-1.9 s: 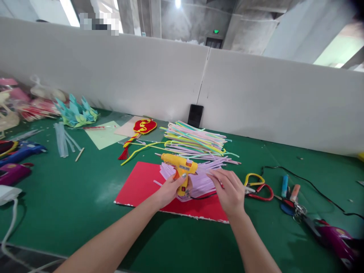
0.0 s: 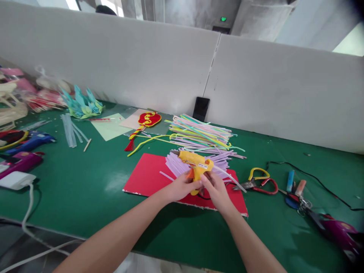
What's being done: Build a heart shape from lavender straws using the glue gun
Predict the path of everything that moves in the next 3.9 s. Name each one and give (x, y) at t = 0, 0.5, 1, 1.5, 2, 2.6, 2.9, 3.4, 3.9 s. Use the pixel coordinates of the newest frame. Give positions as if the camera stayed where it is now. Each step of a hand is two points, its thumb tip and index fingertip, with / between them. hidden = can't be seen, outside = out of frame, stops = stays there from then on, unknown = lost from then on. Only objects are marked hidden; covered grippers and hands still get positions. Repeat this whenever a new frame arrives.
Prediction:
yellow hot glue gun: (197, 164) (254, 155) (253, 164) (277, 174) (271, 171) (280, 168) (244, 166) (285, 172) (258, 163)
left hand: (205, 182)/(204, 179) (201, 180)/(205, 178) (203, 191)/(208, 182) stops
right hand: (201, 174)/(195, 173) (252, 162)/(246, 161) (242, 163)/(244, 168) (262, 175)/(260, 177) (262, 169)/(258, 172) (267, 167)/(260, 172) (243, 170)/(239, 184) (271, 172)/(263, 176) (250, 166)/(256, 171)

